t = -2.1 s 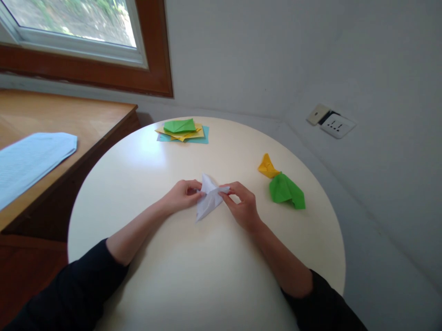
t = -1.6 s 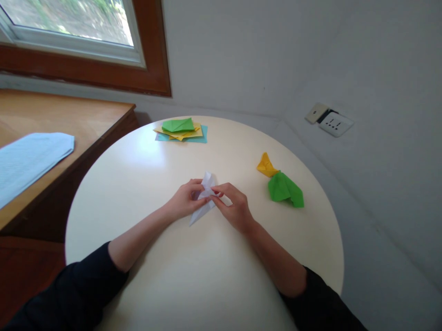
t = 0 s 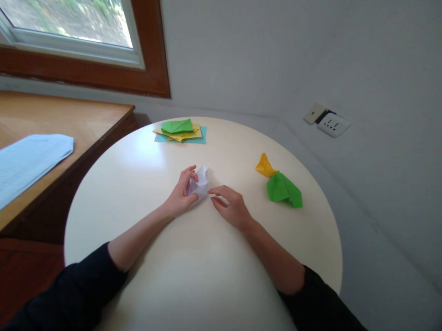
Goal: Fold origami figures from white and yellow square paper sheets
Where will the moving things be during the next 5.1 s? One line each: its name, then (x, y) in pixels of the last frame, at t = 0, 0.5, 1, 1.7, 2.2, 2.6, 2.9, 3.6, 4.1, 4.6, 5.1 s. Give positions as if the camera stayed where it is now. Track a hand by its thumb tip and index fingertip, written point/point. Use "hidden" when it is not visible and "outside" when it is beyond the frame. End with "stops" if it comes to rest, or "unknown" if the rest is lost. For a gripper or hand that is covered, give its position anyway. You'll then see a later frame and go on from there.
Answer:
white folded origami paper: (200, 185) (203, 194) (199, 202) (203, 203) (202, 201) (202, 200) (204, 198) (206, 196) (205, 197) (207, 196) (204, 184)
left hand: (196, 197)/(199, 183) (201, 197)/(205, 178) (190, 186)/(196, 182) (199, 197)/(203, 187) (200, 195)/(199, 178) (201, 193)/(195, 170) (203, 190)/(199, 176) (193, 198)/(203, 195) (197, 199)/(203, 195) (199, 193)/(199, 194) (205, 188)/(206, 178)
right hand: (214, 198)/(207, 194) (213, 197)/(207, 191) (215, 205)/(200, 206) (223, 193)/(216, 192) (218, 192)/(214, 192) (212, 201)/(211, 193) (213, 200)/(213, 192) (216, 202)/(214, 196) (218, 196)/(215, 196) (216, 198)/(214, 194) (220, 192)/(217, 188)

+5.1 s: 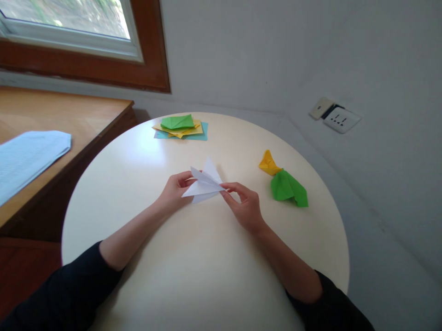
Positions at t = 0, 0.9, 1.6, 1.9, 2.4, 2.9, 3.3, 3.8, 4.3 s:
white folded origami paper: (206, 183) (206, 189) (195, 183) (187, 179) (188, 177) (188, 179) (189, 180) (186, 181) (181, 178)
left hand: (206, 187)/(207, 177) (207, 193)/(209, 190) (199, 188)/(198, 185) (191, 184)/(189, 181) (193, 183)/(194, 181) (194, 183)/(193, 178) (195, 186)/(192, 179) (191, 187)/(191, 179) (185, 179)/(182, 182)

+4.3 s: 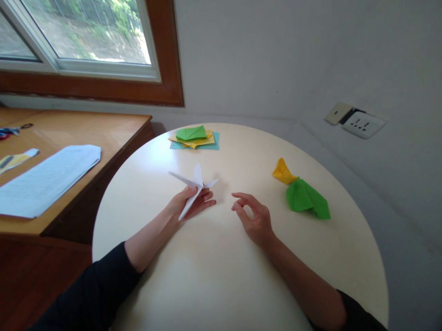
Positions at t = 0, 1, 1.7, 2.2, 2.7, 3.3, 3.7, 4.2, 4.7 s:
white folded origami paper: (197, 187) (200, 187) (215, 192) (220, 192) (220, 204) (221, 222) (220, 215) (233, 214) (226, 215)
left hand: (200, 188)/(197, 191) (204, 191)/(202, 186) (220, 202)/(223, 193) (217, 207)/(221, 188) (217, 219)/(219, 200) (210, 227)/(206, 214) (212, 224)/(201, 192) (223, 226)/(219, 212) (211, 215)/(212, 205)
right hand: (238, 204)/(233, 196) (237, 203)/(232, 196) (245, 195)/(236, 188) (241, 190)/(236, 182) (263, 193)/(251, 187) (247, 230)/(249, 201) (242, 227)/(239, 209) (258, 216)/(244, 207) (249, 214)/(235, 216)

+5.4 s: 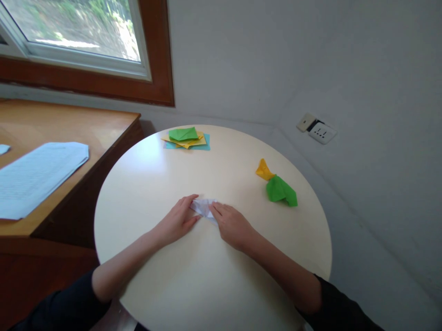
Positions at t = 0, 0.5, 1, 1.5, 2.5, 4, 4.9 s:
white folded origami paper: (205, 208) (217, 208) (227, 202) (229, 204) (234, 206) (223, 202) (223, 202)
left hand: (199, 216)/(201, 199) (206, 211)/(210, 209) (222, 208)/(226, 205) (219, 201)/(221, 205) (218, 200)/(217, 202) (216, 200)/(221, 193) (215, 204)/(218, 204)
right hand: (220, 219)/(209, 207) (231, 214)/(218, 207) (236, 203)/(232, 207) (234, 198)/(235, 203) (234, 196)/(233, 198) (228, 196)/(226, 196) (234, 197)/(225, 195)

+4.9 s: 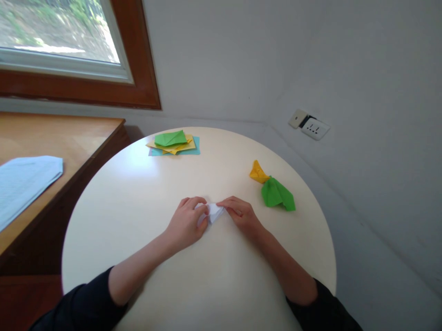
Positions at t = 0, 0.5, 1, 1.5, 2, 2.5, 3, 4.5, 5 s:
white folded origami paper: (214, 213) (211, 222) (209, 235) (213, 243) (216, 239) (217, 230) (212, 204) (218, 198) (218, 198)
left hand: (205, 217)/(209, 216) (208, 222)/(210, 222) (208, 223)/(209, 226) (213, 231)/(209, 233) (213, 230)/(208, 224) (214, 223)/(209, 223) (207, 202)/(203, 200) (211, 205)/(216, 202) (212, 208)/(217, 203)
right hand: (225, 207)/(216, 206) (225, 212)/(217, 214) (221, 216)/(219, 217) (217, 219)/(218, 219) (217, 215)/(216, 206) (220, 210)/(218, 195) (221, 216)/(227, 189) (221, 206)/(227, 199) (225, 203)/(219, 201)

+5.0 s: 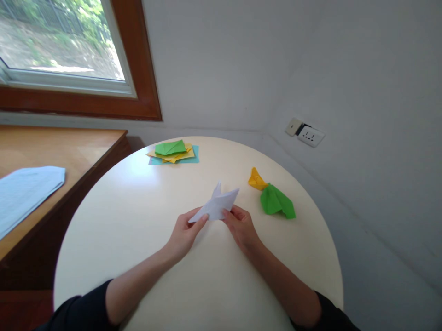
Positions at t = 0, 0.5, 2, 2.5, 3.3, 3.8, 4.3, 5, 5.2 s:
white folded origami paper: (215, 205) (210, 215) (209, 219) (213, 211) (217, 206) (218, 207) (217, 208) (215, 211) (215, 214)
left hand: (209, 215)/(215, 210) (212, 216)/(207, 196) (205, 209)/(195, 194) (200, 204)/(194, 195) (206, 212)/(205, 205) (209, 215)/(208, 205) (207, 214)/(208, 209) (203, 213)/(204, 214) (203, 213)/(204, 213)
right hand: (223, 210)/(217, 208) (217, 216)/(214, 214) (214, 224)/(219, 198) (223, 212)/(229, 194) (229, 205)/(232, 196) (218, 219)/(222, 202) (221, 216)/(218, 209) (223, 212)/(221, 210) (223, 212)/(220, 210)

